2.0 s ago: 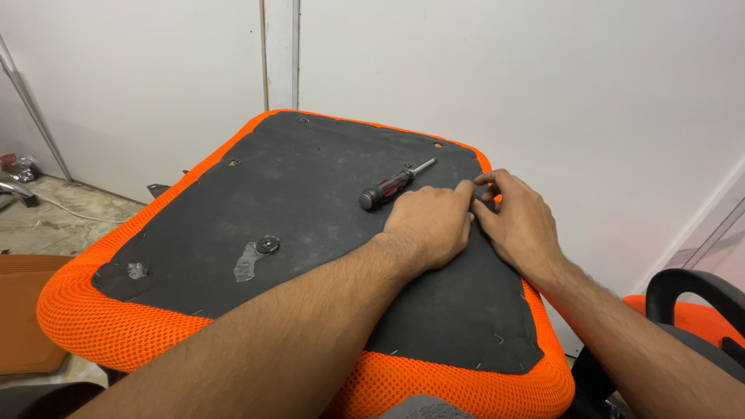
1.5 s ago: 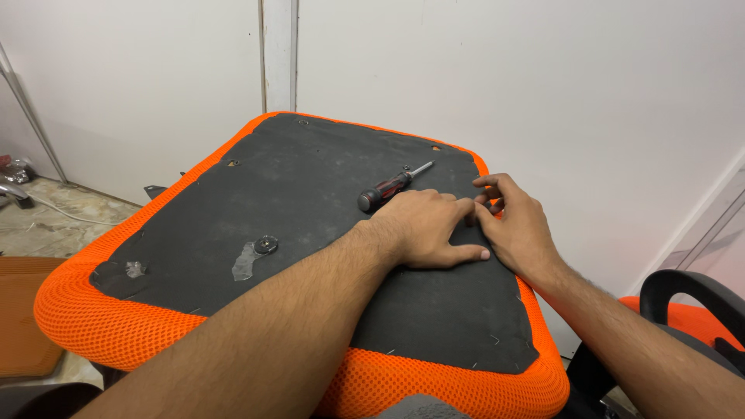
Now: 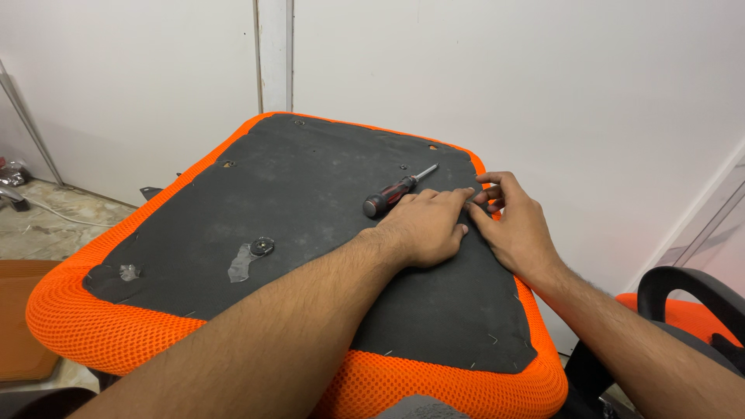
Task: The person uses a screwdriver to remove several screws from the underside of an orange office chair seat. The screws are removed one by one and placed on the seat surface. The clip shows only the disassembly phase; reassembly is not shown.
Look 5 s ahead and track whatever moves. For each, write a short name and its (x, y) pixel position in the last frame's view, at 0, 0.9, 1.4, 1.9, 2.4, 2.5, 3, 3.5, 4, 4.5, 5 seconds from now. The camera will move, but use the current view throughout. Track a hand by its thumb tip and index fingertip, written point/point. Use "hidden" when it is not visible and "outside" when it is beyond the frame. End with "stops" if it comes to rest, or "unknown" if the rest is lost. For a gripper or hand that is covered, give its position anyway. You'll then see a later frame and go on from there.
red and black screwdriver: (400, 191) (400, 191) (400, 191) (400, 191) (400, 191) (400, 191) (399, 189) (405, 188) (409, 189) (409, 189) (416, 186)
left hand: (462, 228)/(465, 191) (464, 231)/(475, 195) (448, 226)/(473, 193) (442, 228)/(479, 190) (439, 230)/(478, 189) (438, 230)/(470, 191) (435, 217)/(450, 187) (428, 208)/(413, 189) (427, 208)/(409, 195) (424, 206)/(408, 192) (429, 199)/(409, 201)
right hand: (472, 207)/(481, 181) (474, 210)/(480, 181) (473, 206)/(478, 181) (475, 205)/(476, 185) (475, 204)/(475, 189) (473, 207)/(475, 193) (469, 203)/(474, 184) (460, 204)/(462, 189) (471, 203)/(472, 186) stops

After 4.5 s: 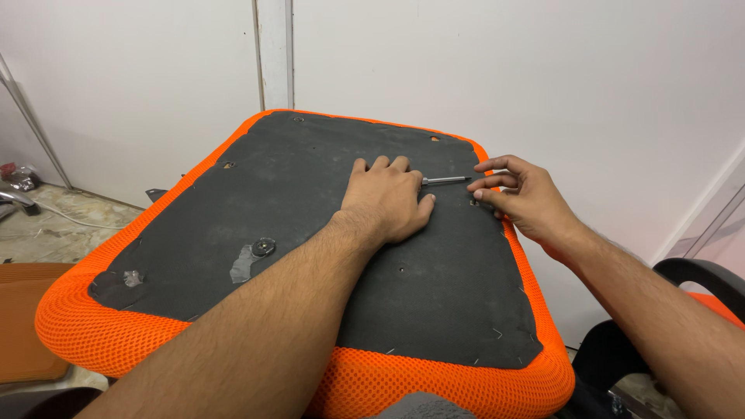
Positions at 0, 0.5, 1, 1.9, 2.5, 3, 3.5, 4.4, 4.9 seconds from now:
left hand: (427, 200)/(410, 186) (431, 192)/(411, 195) (433, 188)/(406, 190) (420, 192)/(400, 196) (419, 193)/(403, 197) (419, 195)/(404, 195) (419, 194)/(404, 196) (431, 197)/(419, 190) (422, 203)/(410, 209)
right hand: (479, 191)/(475, 174) (475, 196)/(476, 171) (473, 196)/(483, 171) (477, 197)/(499, 147) (474, 192)/(483, 158) (472, 201)/(486, 171) (472, 200)/(473, 170) (470, 199)/(478, 173) (472, 195)/(478, 178)

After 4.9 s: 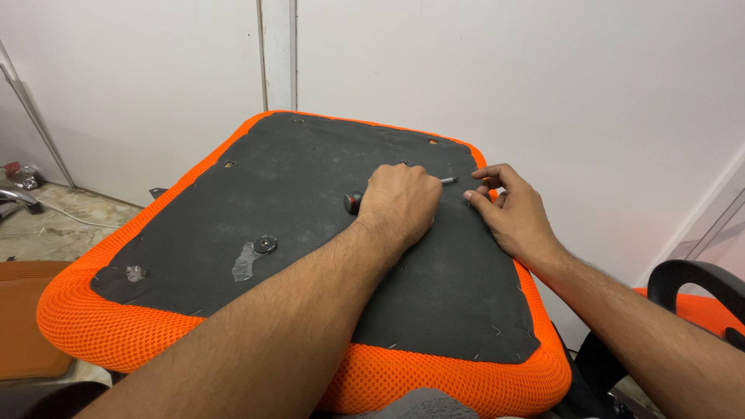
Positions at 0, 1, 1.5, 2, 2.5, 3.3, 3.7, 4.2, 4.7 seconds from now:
left hand: (422, 205)/(409, 211) (471, 220)/(439, 221) (484, 198)/(454, 209) (484, 200)/(447, 222) (486, 219)/(469, 215) (461, 218)/(462, 210) (460, 223)/(462, 209) (458, 235)/(436, 183) (457, 223)/(431, 206)

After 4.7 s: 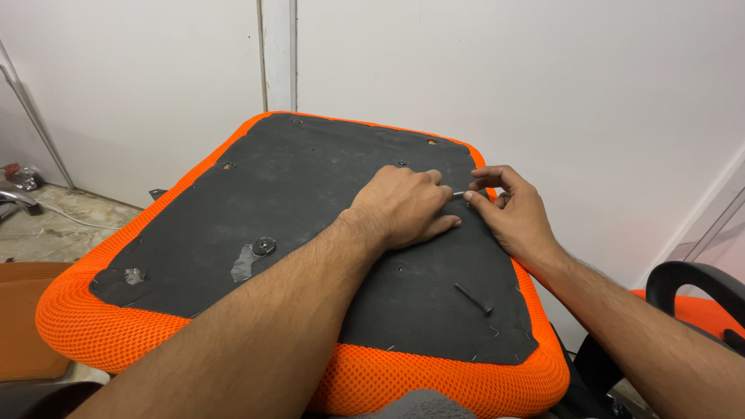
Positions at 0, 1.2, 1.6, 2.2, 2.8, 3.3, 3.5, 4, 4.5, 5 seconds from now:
red and black screwdriver: (407, 197) (406, 197) (411, 198) (424, 218) (402, 190) (390, 189) (377, 188) stops
left hand: (456, 224)/(430, 207) (443, 224)/(441, 220) (461, 253)/(461, 233) (495, 343)/(502, 308) (427, 222)/(425, 219) (421, 210)/(417, 205) (420, 216)/(414, 197) (417, 197)/(408, 183) (417, 193)/(399, 177) (409, 194)/(389, 185)
right hand: (470, 200)/(473, 179) (470, 197)/(469, 181) (467, 193)/(468, 187) (469, 200)/(471, 195) (468, 198)/(471, 188) (451, 201)/(456, 182) (440, 204)/(446, 185) (466, 195)/(466, 192) (471, 196)/(473, 185) (471, 197)/(469, 186)

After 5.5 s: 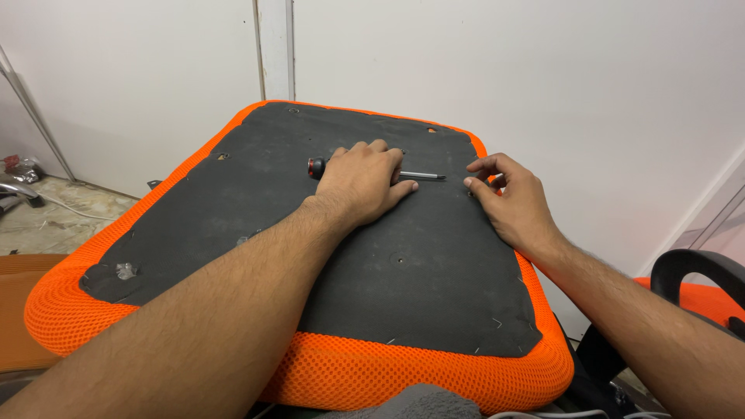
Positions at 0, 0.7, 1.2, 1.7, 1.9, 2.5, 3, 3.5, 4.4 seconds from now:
red and black screwdriver: (375, 173) (375, 173) (375, 173) (371, 171) (369, 173) (375, 183) (374, 188) (376, 188) (370, 134)
left hand: (413, 188)/(386, 183) (418, 194)/(389, 188) (422, 199)/(392, 186) (412, 200)/(385, 195) (407, 202)/(385, 193) (407, 202)/(394, 180) (407, 200)/(389, 183) (405, 203)/(393, 183) (405, 122)/(383, 89)
right hand: (469, 183)/(469, 175) (468, 186)/(469, 177) (457, 195)/(448, 184) (421, 197)/(416, 188) (421, 205)/(409, 195) (416, 202)/(411, 191) (414, 206)/(408, 199) (413, 206)/(409, 200) (414, 202)/(420, 143)

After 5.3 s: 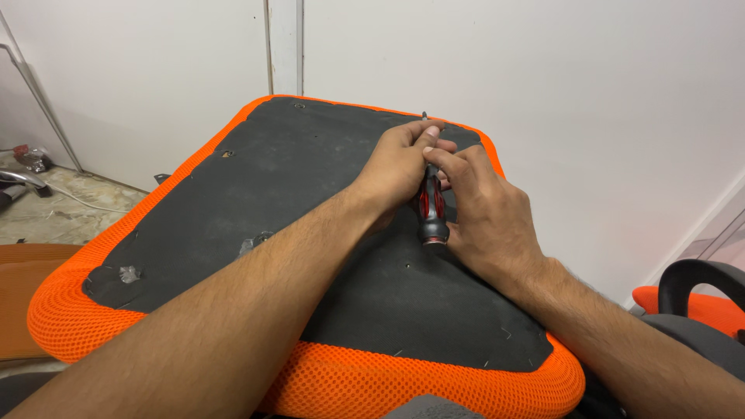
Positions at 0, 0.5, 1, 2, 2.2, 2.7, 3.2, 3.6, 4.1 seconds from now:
red and black screwdriver: (430, 186) (450, 186) (457, 184) (449, 190) (448, 191) (441, 200) (436, 204) (438, 203) (467, 204)
left hand: (433, 126)/(442, 125) (436, 119)/(422, 108) (433, 209)/(428, 184) (416, 193)/(411, 172) (420, 205)/(413, 176) (389, 216)/(396, 183) (381, 222)/(373, 184) (344, 234)/(314, 179) (326, 218)/(290, 166)
right hand: (434, 209)/(434, 152) (418, 193)/(441, 142) (424, 186)/(451, 147) (417, 193)/(433, 162) (417, 196)/(435, 161) (413, 208)/(426, 181) (408, 216)/(423, 189) (413, 215)/(425, 192) (441, 208)/(452, 188)

